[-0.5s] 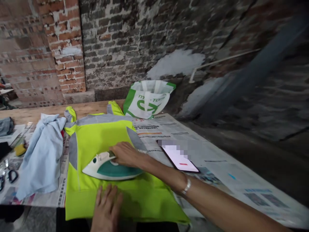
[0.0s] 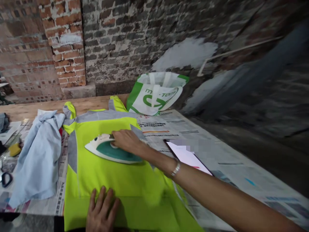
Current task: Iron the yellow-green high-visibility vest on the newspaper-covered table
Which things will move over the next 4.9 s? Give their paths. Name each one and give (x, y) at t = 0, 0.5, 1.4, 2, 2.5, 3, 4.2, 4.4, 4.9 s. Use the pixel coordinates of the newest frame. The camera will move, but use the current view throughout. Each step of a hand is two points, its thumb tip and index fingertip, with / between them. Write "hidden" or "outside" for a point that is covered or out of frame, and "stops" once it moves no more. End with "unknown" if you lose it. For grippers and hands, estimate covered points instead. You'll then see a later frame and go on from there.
white and teal iron: (112, 150) (113, 139) (114, 124) (120, 159) (113, 143) (112, 123) (99, 125) (104, 133) (112, 174)
left hand: (128, 228)/(118, 200) (123, 217)/(118, 197) (118, 214)/(116, 196) (121, 219)/(117, 197) (121, 219)/(117, 197) (122, 218)/(119, 198) (95, 202)/(94, 194) (94, 200)/(94, 192) (92, 198)/(92, 192)

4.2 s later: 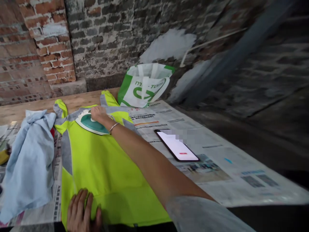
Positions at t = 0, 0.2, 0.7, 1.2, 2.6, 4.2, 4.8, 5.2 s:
white and teal iron: (92, 122) (97, 131) (109, 172) (112, 160) (117, 163) (104, 142) (90, 121) (113, 147)
left hand: (93, 203)/(92, 195) (92, 201)/(92, 194) (90, 199)/(90, 193) (106, 200)/(107, 193) (134, 198)/(140, 193) (136, 201)/(142, 198) unknown
right hand: (94, 116)/(93, 113) (97, 125)/(96, 118) (112, 162)/(110, 159) (114, 149)/(112, 145) (119, 152)/(118, 149) (106, 134)/(104, 131) (92, 112)/(90, 111) (113, 137)/(113, 134)

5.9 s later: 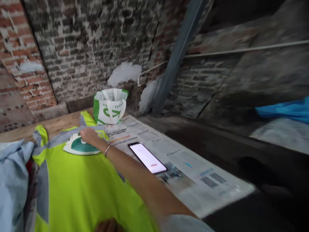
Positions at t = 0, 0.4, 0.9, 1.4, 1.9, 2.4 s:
white and teal iron: (81, 146) (83, 150) (98, 196) (96, 188) (101, 181) (96, 147)
right hand: (83, 135)/(82, 135) (81, 142)/(81, 139) (79, 177)/(87, 179) unknown

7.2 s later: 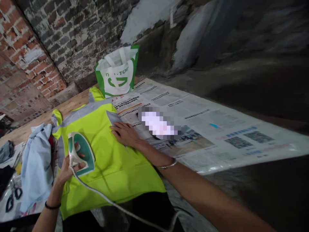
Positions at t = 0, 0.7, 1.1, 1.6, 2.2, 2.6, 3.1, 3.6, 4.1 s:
white and teal iron: (81, 154) (78, 131) (91, 137) (100, 127) (101, 119) (111, 138) (83, 139) (79, 138) hidden
left hand: (85, 166)/(81, 160) (82, 135)/(79, 130) (92, 148)/(89, 142) (103, 136)/(98, 130) (107, 124)/(100, 116) (117, 152)/(111, 144) (89, 146)/(84, 140) (86, 145)/(82, 138) unknown

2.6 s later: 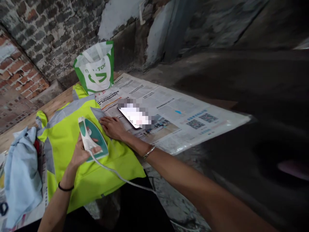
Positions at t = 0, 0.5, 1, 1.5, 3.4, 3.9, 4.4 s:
white and teal iron: (92, 138) (66, 143) (64, 142) hidden (48, 134) stops
left hand: (102, 150)/(96, 143) (75, 148)/(71, 143) (72, 147)/(68, 140) unknown
right hand: (102, 126)/(98, 123) (103, 127)/(99, 124) (104, 128)/(99, 125) (104, 128)/(99, 125) (80, 116)/(82, 110) (84, 125)/(84, 120) (98, 159)/(93, 148)

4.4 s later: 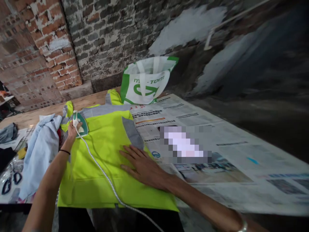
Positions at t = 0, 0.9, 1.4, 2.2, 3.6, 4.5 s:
white and teal iron: (79, 124) (90, 148) (93, 126) (108, 120) (105, 130) (91, 158)
left hand: (80, 120)/(79, 119) (88, 147)/(84, 143) (92, 121)/(90, 122) (109, 116)/(106, 115) (107, 132)/(103, 132) (83, 171)/(79, 161)
right hand: (122, 167)/(117, 154) (132, 190)/(125, 174) (135, 162)/(134, 149) (137, 159)/(135, 148) (139, 159)/(137, 148) (116, 148)/(111, 146)

